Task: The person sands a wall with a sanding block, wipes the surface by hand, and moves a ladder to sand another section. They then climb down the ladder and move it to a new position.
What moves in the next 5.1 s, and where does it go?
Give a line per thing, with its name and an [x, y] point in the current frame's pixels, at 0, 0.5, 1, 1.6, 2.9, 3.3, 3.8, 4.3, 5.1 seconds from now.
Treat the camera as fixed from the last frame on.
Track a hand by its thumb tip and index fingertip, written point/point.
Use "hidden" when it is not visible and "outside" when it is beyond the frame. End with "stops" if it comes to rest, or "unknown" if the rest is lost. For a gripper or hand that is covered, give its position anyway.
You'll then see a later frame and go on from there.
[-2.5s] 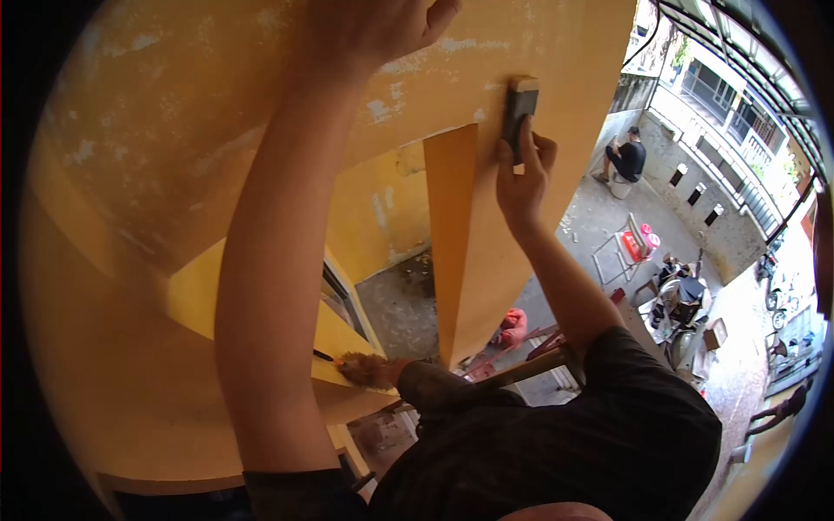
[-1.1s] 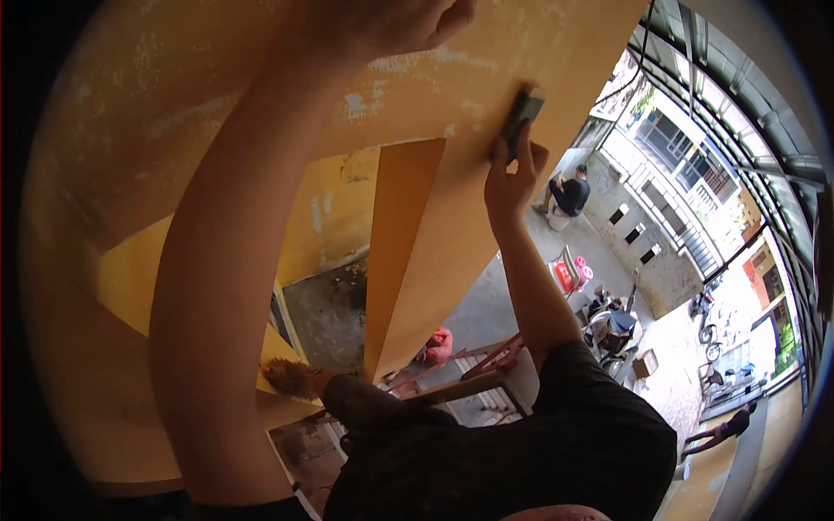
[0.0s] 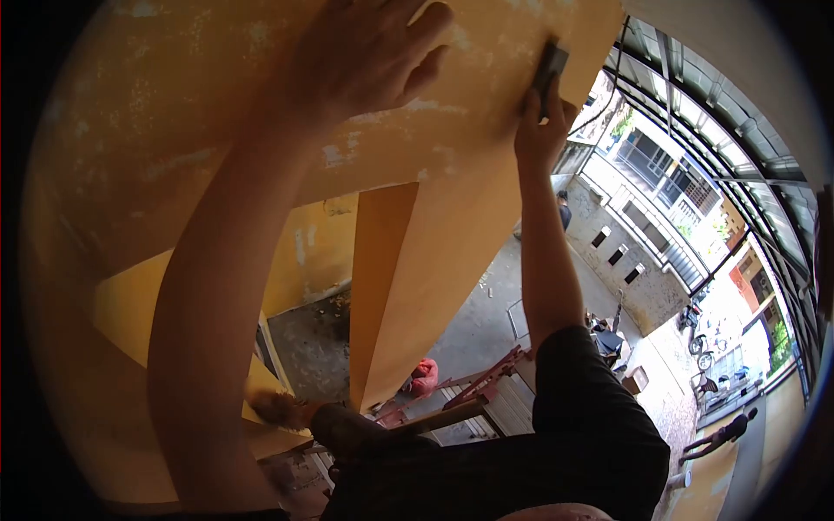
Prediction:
dark grey sanding block: [549, 76] [550, 74] [581, 6] [575, 15] [549, 74] [551, 70] [527, 123] [540, 103] [581, 148]
right hand: [527, 101]/[553, 83] [530, 90]/[554, 74] [557, 18]/[579, 12] [560, 18]/[581, 10] [531, 95]/[554, 84] [533, 89]/[554, 74] [505, 139]/[531, 124] [521, 121]/[543, 107] [567, 170]/[583, 153]

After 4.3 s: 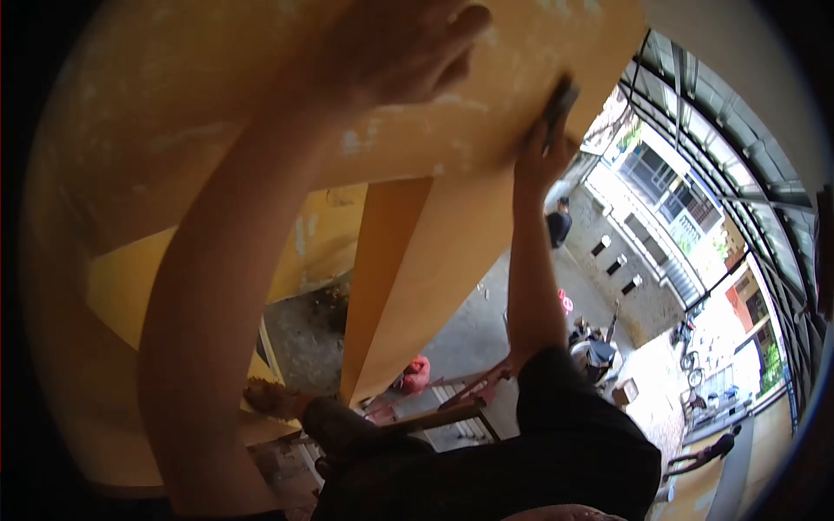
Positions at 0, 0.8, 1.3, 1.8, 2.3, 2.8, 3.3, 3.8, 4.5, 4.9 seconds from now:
dark grey sanding block: [558, 109] [596, 158] [631, 200] [621, 166] [604, 157] [538, 134] [596, 39] [595, 23] [581, 34] [545, 83]
left hand: [462, 41]/[462, 12] [463, 37]/[471, 8] [505, 13]/outside [527, 135]/[544, 120] outside outside outside stops
right hand: [538, 126]/[560, 114] [580, 179]/[597, 163] [629, 197]/[648, 182] [607, 184]/[623, 169] [587, 180]/[608, 162] [518, 154]/[541, 133] [575, 50]/[592, 42] [576, 33]/[595, 24] [563, 46]/[582, 38] [522, 102]/[544, 88]

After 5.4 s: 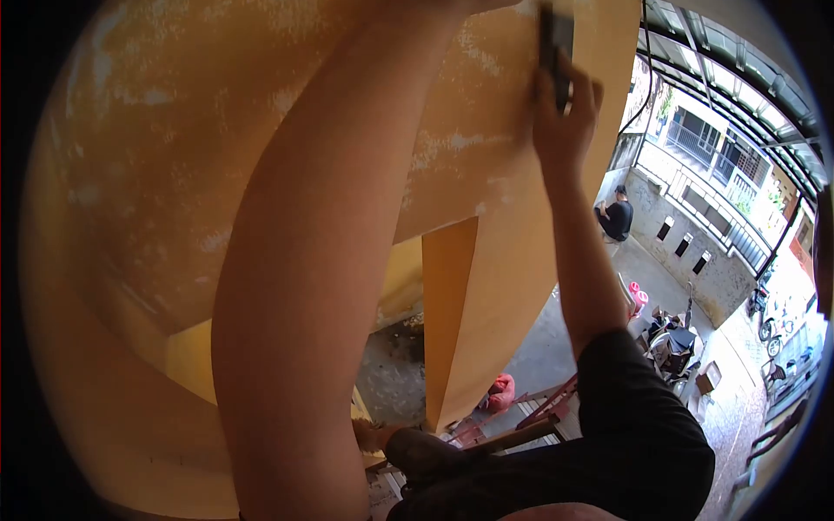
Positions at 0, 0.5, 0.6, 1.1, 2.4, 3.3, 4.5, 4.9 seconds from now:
dark grey sanding block: [558, 56] [503, 148] [507, 112] [493, 74] [519, 157] [581, 28] hidden hidden
right hand: [536, 91]/[554, 73] [477, 174]/[500, 146] [488, 134]/[510, 107] [476, 121]/[496, 90] [499, 174]/[519, 153] [569, 38]/[586, 21] unknown

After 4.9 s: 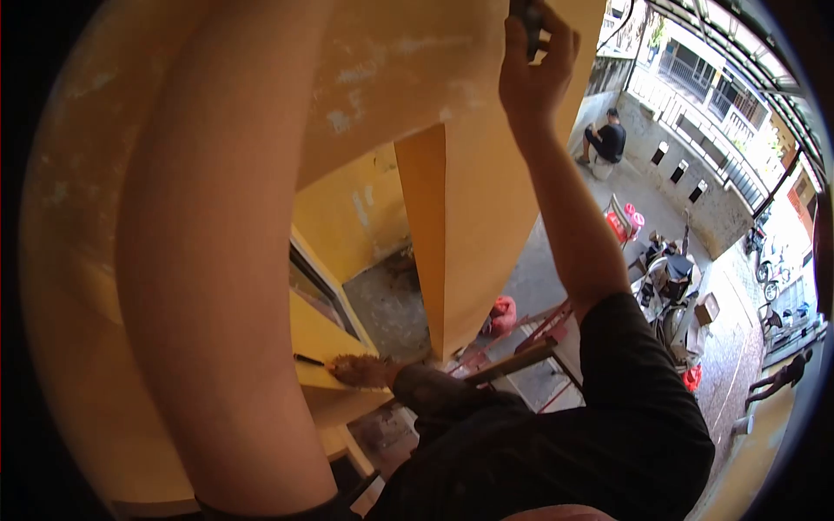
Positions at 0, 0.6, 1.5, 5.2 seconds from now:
dark grey sanding block: hidden [531, 207] [517, 218] hidden

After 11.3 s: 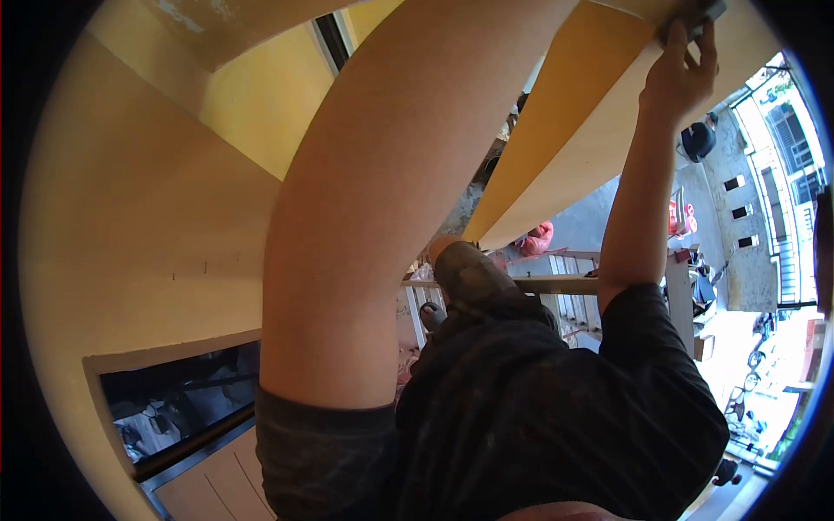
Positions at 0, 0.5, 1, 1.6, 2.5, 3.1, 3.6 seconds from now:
dark grey sanding block: hidden hidden [643, 108] [668, 45] [555, 174] [704, 202] [702, 205]

